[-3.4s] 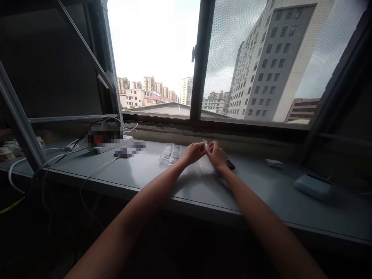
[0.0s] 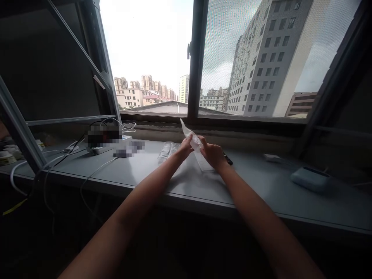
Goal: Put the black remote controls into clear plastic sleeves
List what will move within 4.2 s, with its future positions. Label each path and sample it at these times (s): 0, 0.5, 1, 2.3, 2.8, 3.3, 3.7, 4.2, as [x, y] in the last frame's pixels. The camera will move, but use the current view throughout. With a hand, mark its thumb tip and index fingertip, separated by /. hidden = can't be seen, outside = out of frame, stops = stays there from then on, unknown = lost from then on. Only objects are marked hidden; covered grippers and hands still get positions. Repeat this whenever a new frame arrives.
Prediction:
black remote control: [228, 160] [228, 160] hidden [229, 139] [231, 141] [230, 138] [219, 138] [223, 144]
clear plastic sleeve: [192, 139] [188, 137] [178, 132] [183, 136] [184, 136] [182, 135] stops
left hand: [193, 131]/[195, 136] [185, 129]/[192, 135] [176, 124]/[183, 131] [179, 125]/[189, 132] [188, 130]/[188, 132] [183, 127]/[187, 131] [179, 126]/[186, 131] [177, 127]/[186, 129]
right hand: [202, 149]/[199, 135] [199, 154]/[193, 139] [215, 147]/[212, 141] [232, 136]/[225, 137] [229, 136]/[231, 138] [222, 142]/[228, 132] [215, 135]/[217, 135] [222, 135]/[222, 141]

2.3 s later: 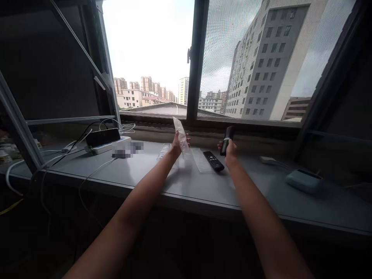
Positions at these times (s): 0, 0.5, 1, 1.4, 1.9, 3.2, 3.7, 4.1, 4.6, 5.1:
black remote control: [227, 141] [229, 143] [228, 141] [218, 140] [221, 146] [196, 150] [194, 155] [195, 149] [189, 152] [194, 144]
clear plastic sleeve: [182, 138] [183, 138] [181, 136] [180, 136] [179, 135] [163, 141] [168, 138] [178, 137] [174, 140] [188, 138]
left hand: [178, 126]/[188, 134] [188, 132]/[187, 134] [183, 128]/[186, 133] [178, 128]/[185, 133] [177, 128]/[185, 131] [156, 135]/[162, 135] [165, 132]/[171, 133] [178, 130]/[184, 135] [171, 135]/[178, 137] [187, 134]/[197, 138]
right hand: [230, 138]/[223, 139] [227, 138]/[229, 141] [220, 144]/[226, 134] [213, 137]/[215, 137] [221, 138]/[220, 143] [200, 160]/[197, 150] [199, 163]/[195, 155] [195, 155]/[199, 145] [196, 167]/[188, 144] [195, 154]/[194, 137]

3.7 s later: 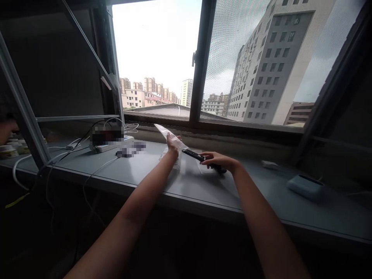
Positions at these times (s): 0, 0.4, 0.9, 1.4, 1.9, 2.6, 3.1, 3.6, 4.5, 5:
black remote control: [196, 157] [198, 151] [191, 154] [197, 145] [189, 150] [197, 148] [195, 153] [189, 153] [179, 154] [179, 154]
clear plastic sleeve: [171, 139] [181, 138] [177, 141] [191, 139] [186, 147] [195, 146] [195, 153] [189, 153] [179, 154] [179, 154]
clear plastic sleeve: [205, 168] [205, 168] [205, 168] [205, 168] [205, 168] [205, 168] [205, 168] [205, 168] [202, 164] [201, 147]
left hand: [168, 132]/[173, 134] [181, 132]/[186, 136] [174, 136]/[180, 138] [190, 135]/[199, 139] [181, 137]/[190, 138] [191, 140]/[196, 143] [191, 146]/[189, 143] unknown
right hand: [201, 165]/[197, 156] [197, 156]/[201, 147] [198, 169]/[191, 146] [197, 155]/[196, 139] [195, 160]/[191, 145] [201, 152]/[198, 147] [201, 157]/[195, 153] [195, 164]/[186, 162] [203, 176]/[195, 165] [206, 149]/[206, 152]

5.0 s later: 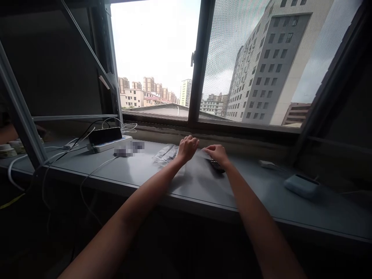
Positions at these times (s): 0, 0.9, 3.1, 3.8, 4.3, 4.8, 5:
clear plastic sleeve: [199, 147] [204, 148] [187, 139] [188, 138] [186, 140] [177, 139] [181, 139]
left hand: [199, 142]/[197, 145] [203, 149]/[202, 149] unknown
right hand: [204, 149]/[204, 152] [204, 151]/[205, 146] [203, 151]/[196, 141] [203, 151]/[195, 143] [201, 155]/[193, 147] [208, 151]/[202, 143] [207, 159]/[211, 156]

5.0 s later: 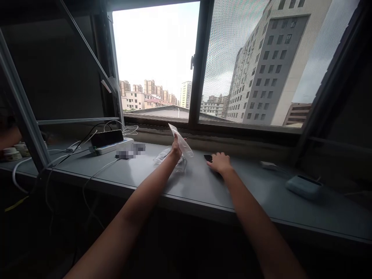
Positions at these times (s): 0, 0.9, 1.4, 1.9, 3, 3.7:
black remote control: [213, 164] [210, 149] [216, 145] [219, 150] [215, 143] [206, 145]
left hand: [174, 132]/[183, 135] [178, 130]/[186, 135] [181, 131]/[189, 136] [182, 132]/[190, 136] stops
right hand: [208, 161]/[212, 158] [216, 146]/[207, 146] [218, 142]/[215, 143] [211, 147]/[218, 144] [211, 142]/[216, 143] [200, 149]/[203, 146]

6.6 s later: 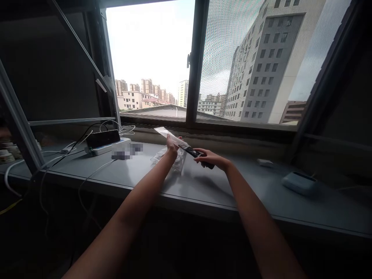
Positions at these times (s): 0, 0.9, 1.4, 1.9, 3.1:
black remote control: [199, 157] [198, 154] [186, 153] [190, 146] [188, 148]
clear plastic sleeve: [173, 139] [183, 138] [178, 141] [188, 141] [187, 147]
left hand: [167, 134]/[177, 134] [190, 137]/[194, 137] [181, 138]/[187, 137] unknown
right hand: [193, 160]/[191, 150] [192, 156]/[193, 150] [191, 166]/[188, 143] [191, 157]/[190, 143] [191, 156]/[194, 152]

